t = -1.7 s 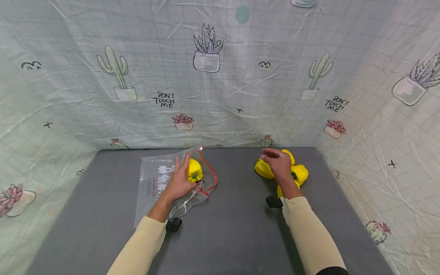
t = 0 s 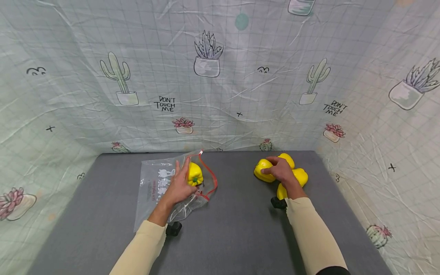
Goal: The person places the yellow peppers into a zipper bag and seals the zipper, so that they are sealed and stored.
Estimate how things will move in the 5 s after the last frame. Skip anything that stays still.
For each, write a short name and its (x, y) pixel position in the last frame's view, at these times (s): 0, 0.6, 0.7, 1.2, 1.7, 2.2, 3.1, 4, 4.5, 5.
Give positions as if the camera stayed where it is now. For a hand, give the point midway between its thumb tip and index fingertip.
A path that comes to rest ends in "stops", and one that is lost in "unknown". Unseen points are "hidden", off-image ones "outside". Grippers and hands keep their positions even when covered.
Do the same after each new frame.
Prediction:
yellow bell pepper: (265, 170) (264, 168) (264, 167) (259, 168) (254, 170) (250, 170) (242, 173) (235, 175) (230, 176) (223, 177)
right hand: (263, 165) (261, 164) (261, 164) (258, 165) (253, 165) (248, 165) (240, 168) (232, 171) (228, 172) (221, 173)

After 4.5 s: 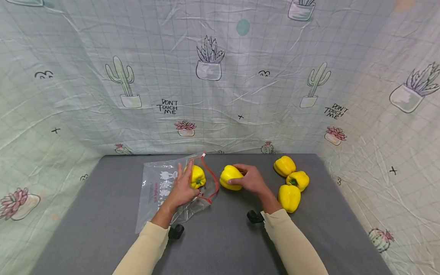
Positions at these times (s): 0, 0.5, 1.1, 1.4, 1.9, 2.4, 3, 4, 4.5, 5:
yellow bell pepper: (197, 177) (197, 177) (197, 177) (194, 175) (193, 175) (189, 171) (183, 167) (175, 166) (168, 168) (166, 169)
yellow bell pepper: (231, 177) (224, 179) (215, 180) (213, 180) (211, 176) (205, 181) (202, 177) (198, 169) (193, 170) (191, 166)
right hand: (229, 174) (222, 175) (212, 177) (211, 177) (211, 172) (205, 176) (203, 177) (202, 175) (199, 176) (197, 171)

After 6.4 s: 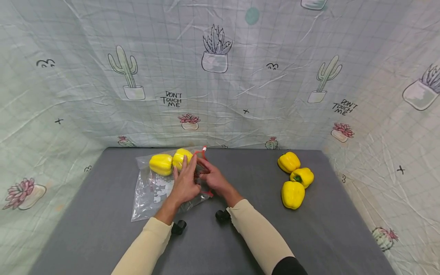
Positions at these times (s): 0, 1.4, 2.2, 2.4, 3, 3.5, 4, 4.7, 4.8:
right hand: (196, 168) (247, 151) (262, 148) (266, 148) (277, 148) (288, 148) (293, 152) (291, 160) (292, 160)

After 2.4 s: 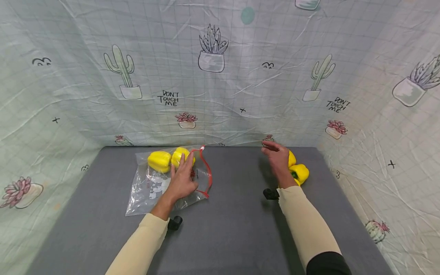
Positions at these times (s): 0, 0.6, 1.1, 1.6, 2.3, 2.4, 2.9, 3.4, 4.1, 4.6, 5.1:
yellow bell pepper: (291, 158) (291, 158) (291, 158) (291, 158) (285, 158) (285, 158) (284, 158) (281, 155) (272, 151) (264, 154) (259, 156)
right hand: (262, 145) (273, 145) (284, 146) (288, 149) (287, 157) (288, 157) (286, 159) (283, 155) (271, 151) (260, 153) (255, 155)

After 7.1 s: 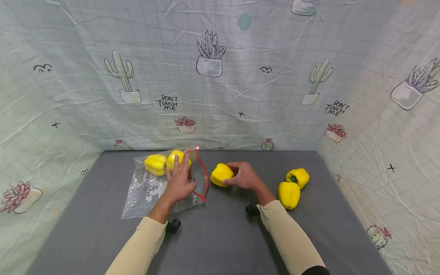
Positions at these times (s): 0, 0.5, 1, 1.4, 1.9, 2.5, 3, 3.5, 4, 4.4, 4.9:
yellow bell pepper: (222, 175) (216, 177) (209, 178) (205, 180) (200, 184) (197, 183) (194, 182) (192, 180) (190, 179) stops
right hand: (223, 174) (215, 177) (209, 177) (203, 180) (199, 183) (199, 181) (197, 181) (194, 182) (191, 183) (190, 182) (196, 177)

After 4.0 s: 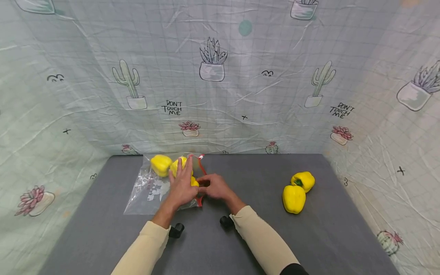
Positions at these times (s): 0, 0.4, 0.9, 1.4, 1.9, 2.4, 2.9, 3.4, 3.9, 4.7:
yellow bell pepper: (303, 182) (303, 182) (303, 182) (303, 182) (303, 182) (303, 182) (303, 182) (301, 180) (300, 176) (290, 167)
right hand: (195, 186) (194, 185) (200, 180) (230, 164) (260, 156) (285, 156) (304, 167) (307, 177) (305, 173) (294, 164)

